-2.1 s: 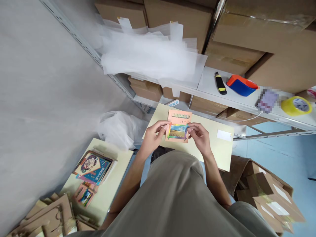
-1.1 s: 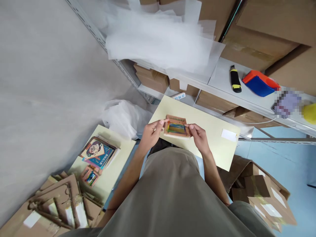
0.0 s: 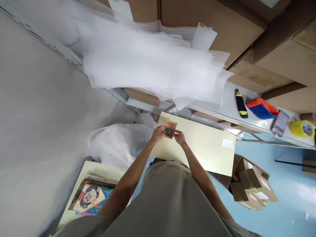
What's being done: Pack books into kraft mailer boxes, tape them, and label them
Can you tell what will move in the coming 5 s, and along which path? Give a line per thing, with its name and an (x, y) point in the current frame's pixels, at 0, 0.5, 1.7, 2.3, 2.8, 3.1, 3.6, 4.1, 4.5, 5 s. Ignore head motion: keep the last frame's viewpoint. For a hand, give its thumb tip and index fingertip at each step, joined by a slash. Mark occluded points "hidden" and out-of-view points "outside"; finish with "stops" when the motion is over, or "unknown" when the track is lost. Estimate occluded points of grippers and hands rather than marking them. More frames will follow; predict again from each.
small orange picture book: (169, 129) (167, 128) (167, 128) (167, 128) (167, 128) (167, 128) (167, 128) (168, 127) (168, 131) (189, 144)
white foam wrapping sheet: hidden hidden (187, 128) (184, 146) (185, 145) (186, 146) (190, 147) stops
left hand: (165, 131)/(166, 127) (156, 100)/(157, 96) (194, 154)/(196, 142) (182, 150)/(185, 143) (179, 151)/(182, 142) (179, 150)/(183, 144) (167, 137)/(167, 130) (164, 130)/(163, 131) (165, 135)/(164, 136) (186, 147)/(185, 148)
right hand: (173, 134)/(171, 133) (169, 117)/(167, 114) (201, 141)/(197, 144) (197, 152)/(196, 155) (193, 153)/(194, 147) (192, 153)/(194, 147) (173, 144)/(174, 136) (168, 141)/(167, 134) (170, 139)/(171, 134) (194, 148)/(193, 146)

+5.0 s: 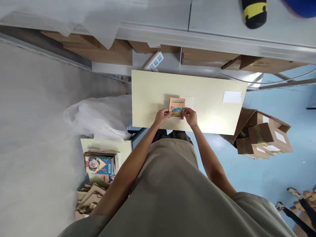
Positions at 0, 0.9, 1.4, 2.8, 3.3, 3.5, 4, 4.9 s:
small orange picture book: (177, 108) (180, 108) (184, 108) (190, 110) (194, 109) (193, 109) (179, 108) (142, 88)
white foam wrapping sheet: (187, 107) (172, 111) (180, 107) (189, 109) (193, 108) (193, 108) (180, 107) (143, 88)
left hand: (171, 112)/(171, 113) (166, 110)/(161, 109) (183, 110)/(183, 111) (192, 111)/(190, 108) (191, 114)/(190, 108) (189, 114)/(187, 109) (174, 108)/(173, 107) (134, 90)/(134, 89)
right hand: (181, 111)/(182, 109) (187, 112)/(188, 110) (189, 110)/(188, 110) (196, 107)/(194, 109) (201, 110)/(201, 109) (199, 111)/(200, 110) (184, 111)/(184, 108) (148, 91)/(149, 89)

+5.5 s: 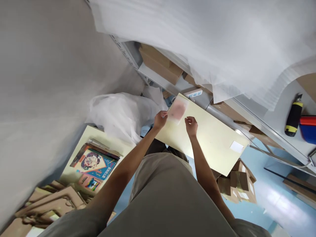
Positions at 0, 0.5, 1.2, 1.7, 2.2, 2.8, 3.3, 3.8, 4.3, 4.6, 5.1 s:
kraft mailer box with white labels: hidden hidden hidden hidden hidden outside outside (176, 223) (216, 183) (214, 165) (206, 151)
left hand: (168, 116)/(167, 114) (157, 150)/(155, 150) outside outside outside outside outside outside/(147, 213) (206, 182)/(198, 168) (206, 161)/(200, 150) (199, 146)/(194, 139)
right hand: (186, 118)/(187, 118) (174, 145)/(174, 143) (119, 217)/(124, 206) outside/(88, 234) outside/(84, 227) outside outside (205, 224)/(202, 206) (233, 194)/(229, 184) (230, 176)/(228, 172) (221, 161)/(219, 158)

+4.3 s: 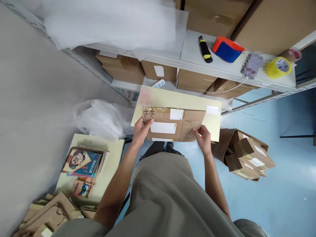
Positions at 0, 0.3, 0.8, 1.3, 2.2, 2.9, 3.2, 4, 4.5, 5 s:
kraft mailer box with white labels: (173, 124) (173, 116) (168, 112) (171, 109) (177, 113) (175, 112) (176, 111) (176, 111) stops
left hand: (153, 119)/(151, 117) (158, 110)/(156, 107) (154, 105)/(153, 105) (159, 107)/(158, 102) (167, 106)/(166, 106) (164, 110)/(161, 103) (165, 109)/(164, 103) (166, 105)/(166, 104) (166, 104)/(165, 104) (204, 60)/(205, 59)
right hand: (193, 128)/(194, 127) (190, 118)/(193, 120) (183, 113)/(185, 116) (183, 113)/(184, 110) (190, 113)/(188, 110) (189, 111)/(190, 107) (188, 110)/(188, 107) (189, 108)/(188, 111) (190, 107)/(189, 110) (225, 55)/(228, 49)

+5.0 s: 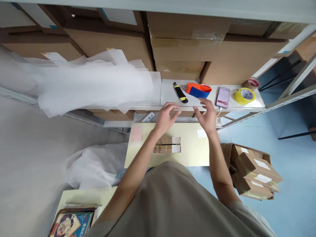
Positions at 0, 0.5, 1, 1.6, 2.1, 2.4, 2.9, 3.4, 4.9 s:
kraft mailer box with white labels: (167, 145) (167, 145) (167, 145) (167, 145) (167, 145) (167, 145) (167, 145) (167, 145) (160, 146)
orange and blue tape dispenser: (198, 91) (197, 90) (193, 107) (161, 138) (154, 149) (147, 153) (148, 155) (163, 155) (148, 148)
left hand: (179, 112)/(180, 110) (188, 104)/(189, 103) (170, 130)/(171, 128) (153, 150)/(153, 148) (133, 142)/(139, 138) (134, 144)/(139, 144) (138, 145)/(141, 149) (141, 144)/(144, 148) (156, 152)/(155, 141)
right hand: (195, 106)/(197, 99) (196, 93)/(198, 89) (187, 114)/(192, 111) (153, 148)/(158, 142) (148, 159)/(157, 151) (149, 161)/(156, 155) (148, 160)/(157, 158) (157, 157)/(169, 160) (142, 150)/(155, 149)

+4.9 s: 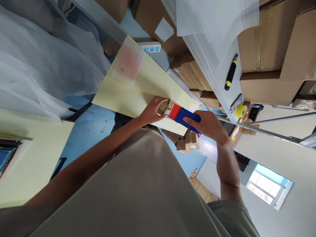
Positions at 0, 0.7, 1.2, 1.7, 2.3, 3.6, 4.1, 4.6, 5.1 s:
kraft mailer box with white labels: (167, 108) (170, 111) (170, 112) (176, 115) (176, 116) (176, 114) (175, 115) (182, 117) (182, 117)
orange and blue tape dispenser: (185, 117) (192, 122) (187, 120) (186, 120) (198, 126) (192, 123) (190, 122) (202, 118) (236, 96)
left hand: (164, 114)/(167, 101) (163, 115)/(169, 106) (165, 115)/(168, 106) (174, 122)/(180, 107) (173, 123)/(178, 108) (172, 122)/(178, 106) (170, 120)/(176, 106) (191, 123)/(201, 109) (222, 118)/(240, 113)
right hand: (182, 117)/(194, 124) (189, 121)/(198, 127) (184, 119)/(189, 123) (185, 120)/(187, 121) (197, 127)/(198, 129) (192, 124)/(193, 125) (188, 123)/(188, 124) (203, 121)/(201, 121) (231, 103)/(230, 99)

